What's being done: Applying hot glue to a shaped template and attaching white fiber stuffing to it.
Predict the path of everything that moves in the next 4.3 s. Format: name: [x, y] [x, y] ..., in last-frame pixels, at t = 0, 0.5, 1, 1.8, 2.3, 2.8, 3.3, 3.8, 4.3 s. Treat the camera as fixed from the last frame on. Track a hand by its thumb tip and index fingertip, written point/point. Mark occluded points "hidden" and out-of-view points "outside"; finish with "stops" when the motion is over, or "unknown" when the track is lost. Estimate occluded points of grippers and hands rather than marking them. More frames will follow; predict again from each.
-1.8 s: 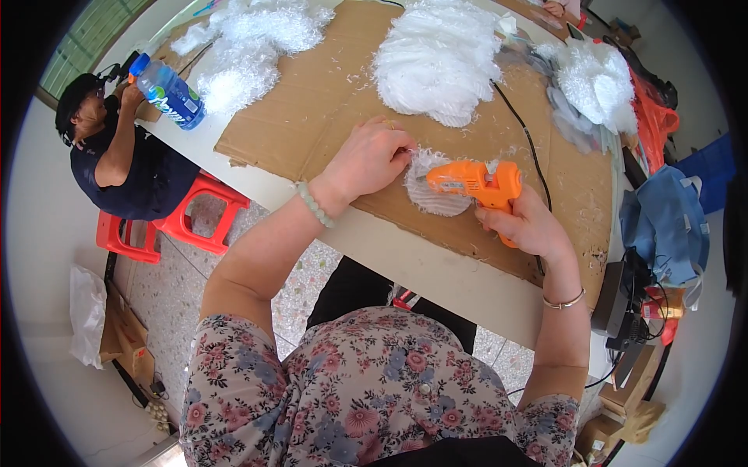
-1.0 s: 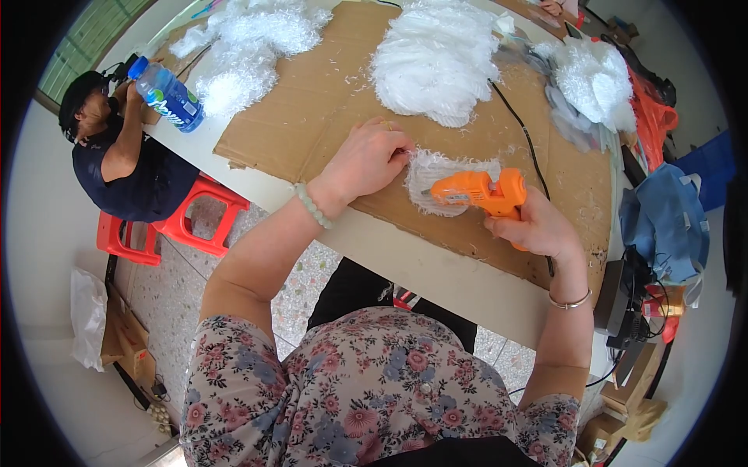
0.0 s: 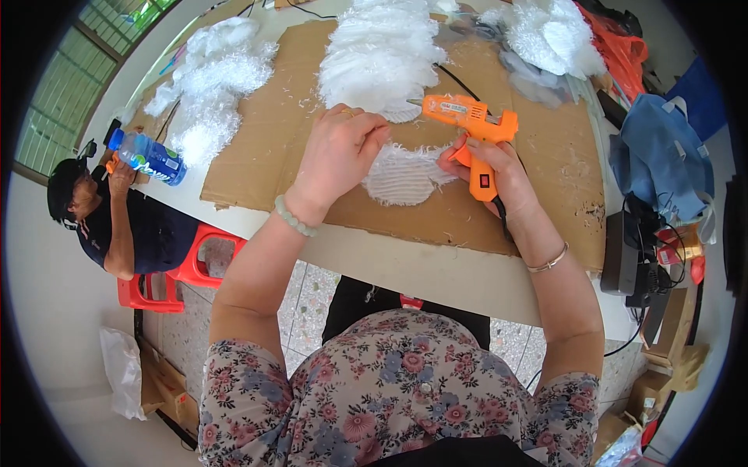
orange hot glue gun: [477, 123] [470, 123] [469, 123] [469, 123] [480, 119] [523, 166] [494, 187] [491, 190] [492, 195]
left hand: [385, 138]/[385, 138] [367, 178]/[370, 172] [389, 246]/[402, 239] [360, 175]/[379, 165] [361, 186]/[378, 174] [372, 191]/[396, 173] [385, 192]/[399, 185] stops
right hand: [472, 140]/[461, 140] [467, 142]/[456, 133] [462, 142]/[450, 135] [463, 141]/[452, 135] [474, 137]/[460, 136] [521, 193]/[508, 178] [490, 211]/[490, 200] [491, 216]/[493, 207] [491, 224]/[493, 215]

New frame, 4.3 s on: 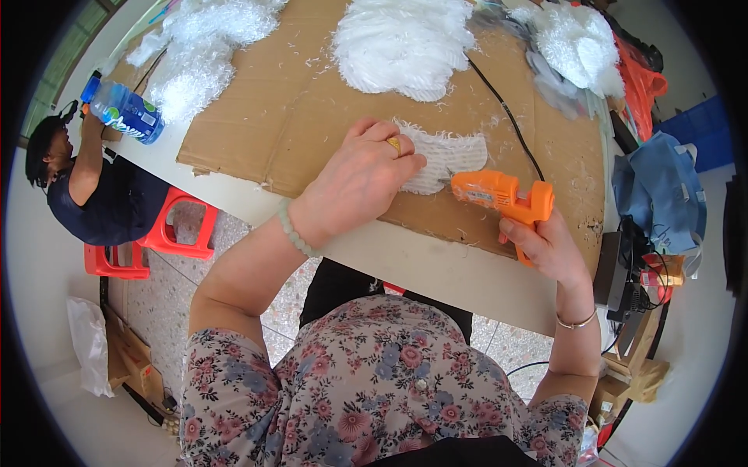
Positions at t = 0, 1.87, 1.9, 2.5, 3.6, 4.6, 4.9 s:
orange hot glue gun: [508, 196] [519, 113] [516, 110] [490, 113] [487, 114] [490, 114] [500, 117]
left hand: [395, 173]/[414, 165] [414, 199]/[422, 193] [418, 202]/[426, 198] [405, 160]/[408, 157] [404, 151]/[410, 141] [420, 148]/[423, 137] [417, 148]/[415, 135]
right hand: [504, 226]/[505, 216] [516, 129]/[496, 121] [512, 126]/[492, 118] [484, 121]/[461, 124] [480, 124]/[459, 119] [484, 124]/[462, 118] [491, 131]/[468, 124]

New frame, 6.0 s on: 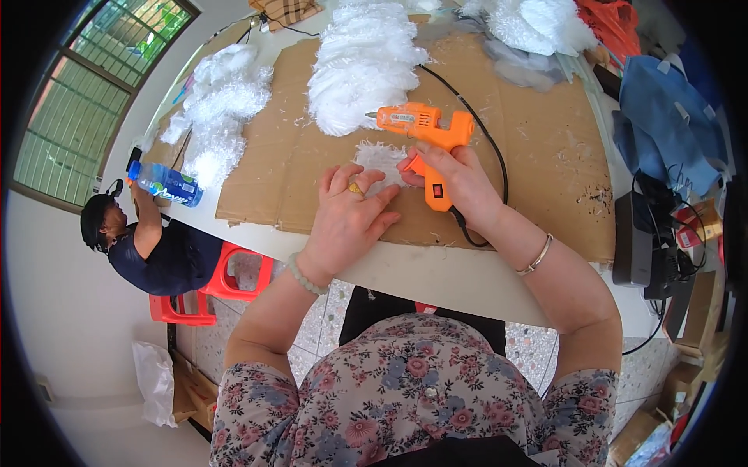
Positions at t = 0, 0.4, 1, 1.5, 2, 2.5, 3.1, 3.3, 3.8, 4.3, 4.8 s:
orange hot glue gun: [428, 126] [426, 127] [417, 136] [423, 133] [416, 132] [421, 131] [409, 137] [412, 134] [446, 109] [469, 95] [492, 81]
white fuzzy fabric piece: [380, 161] [381, 160] [379, 166] [381, 167] [379, 169] [378, 169] [377, 166] [378, 168] [390, 165] [405, 166] [407, 167]
left hand: [391, 216]/[394, 190] [394, 214]/[396, 190] [376, 212]/[376, 192] [375, 199]/[374, 190] [376, 188]/[375, 169] [351, 201]/[348, 188] [371, 181]/[369, 176] [362, 175]/[362, 171] [384, 206]/[385, 191] [382, 183]/[382, 160] [368, 157]/[374, 149]
right hand: [423, 142]/[410, 146] [420, 143]/[409, 147] [410, 153]/[398, 157] [418, 148]/[404, 152] [412, 147]/[397, 154] [417, 146]/[405, 152] [405, 153]/[393, 159] [408, 150]/[395, 154] [436, 126]/[422, 125] [465, 108]/[450, 104] [488, 90]/[470, 92]

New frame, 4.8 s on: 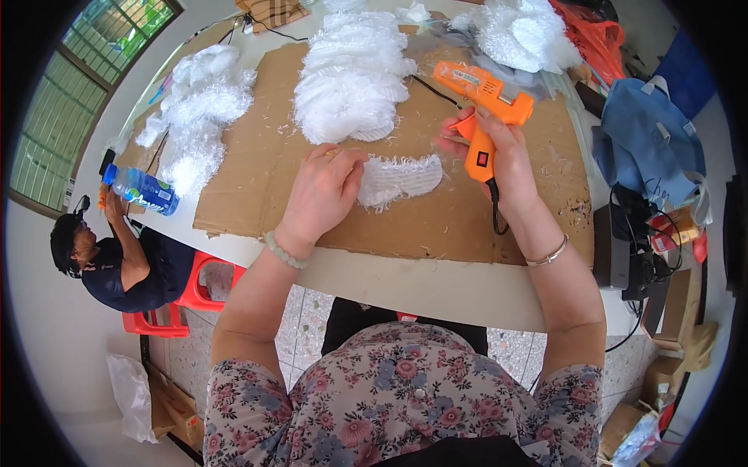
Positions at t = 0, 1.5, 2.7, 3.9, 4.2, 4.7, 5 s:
orange hot glue gun: [487, 99] [500, 178] [476, 186] [496, 118] [491, 121] stops
white fuzzy fabric piece: [397, 180] [419, 177] [413, 177] [419, 172] [410, 170] [421, 170] [414, 166]
left hand: [357, 169]/[365, 161] [398, 185]/[410, 174] [401, 172]/[408, 166] [407, 196]/[405, 192] [391, 180]/[391, 176] [410, 177]/[419, 172] [407, 176]/[405, 173]
right hand: [484, 108]/[465, 109] [495, 200]/[495, 195] [476, 214]/[478, 206] [497, 123]/[481, 134] [489, 128]/[475, 139] [485, 123]/[471, 136] [482, 123]/[469, 137]

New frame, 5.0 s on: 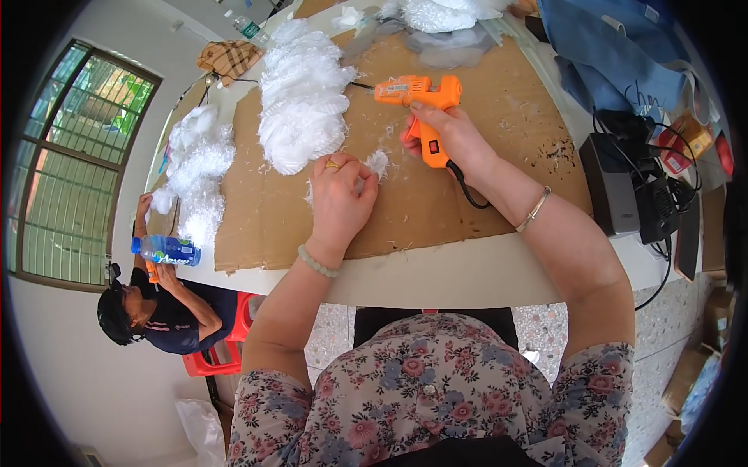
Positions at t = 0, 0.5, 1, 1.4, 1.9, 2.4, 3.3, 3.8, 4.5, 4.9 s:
white fuzzy fabric piece: [372, 167] [371, 167] [366, 179] [360, 188] [359, 188] [364, 189] [361, 195] [360, 193] [353, 184] [346, 195]
left hand: [369, 178]/[364, 176] [368, 178]/[382, 168] [359, 162]/[359, 156] [375, 155]/[380, 153] [367, 162]/[369, 160] [376, 159]/[384, 155] [373, 174]/[383, 171] [359, 180]/[368, 176] [358, 217]/[360, 195] [357, 211]/[350, 177]

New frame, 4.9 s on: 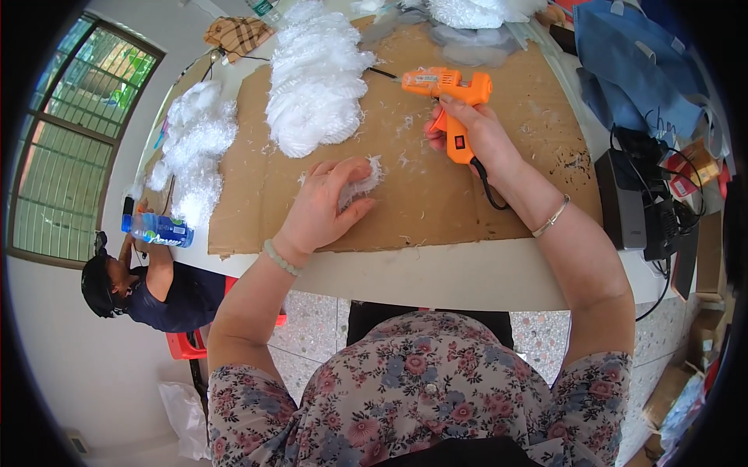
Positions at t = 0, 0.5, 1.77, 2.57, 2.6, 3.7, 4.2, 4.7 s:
orange hot glue gun: [450, 88] [448, 88] [362, 130] [396, 110] [396, 109] [422, 104] [417, 122] [425, 171]
white fuzzy fabric piece: [358, 184] [359, 176] [337, 185] [358, 177] [361, 179] [147, 186] stops
left hand: [367, 201]/[363, 165] [360, 187]/[356, 163] [310, 198]/[301, 181] [319, 182]/[316, 178] [322, 183]/[318, 179] [155, 189]/[155, 190] [302, 107]/[314, 116] [340, 117]/[354, 105]
right hand: [445, 95]/[436, 113] [444, 96]/[437, 113] [365, 143]/[359, 147] [387, 120]/[381, 126] [389, 122]/[384, 128] [420, 109]/[413, 115] [427, 145]/[431, 137] [460, 179]/[422, 141]

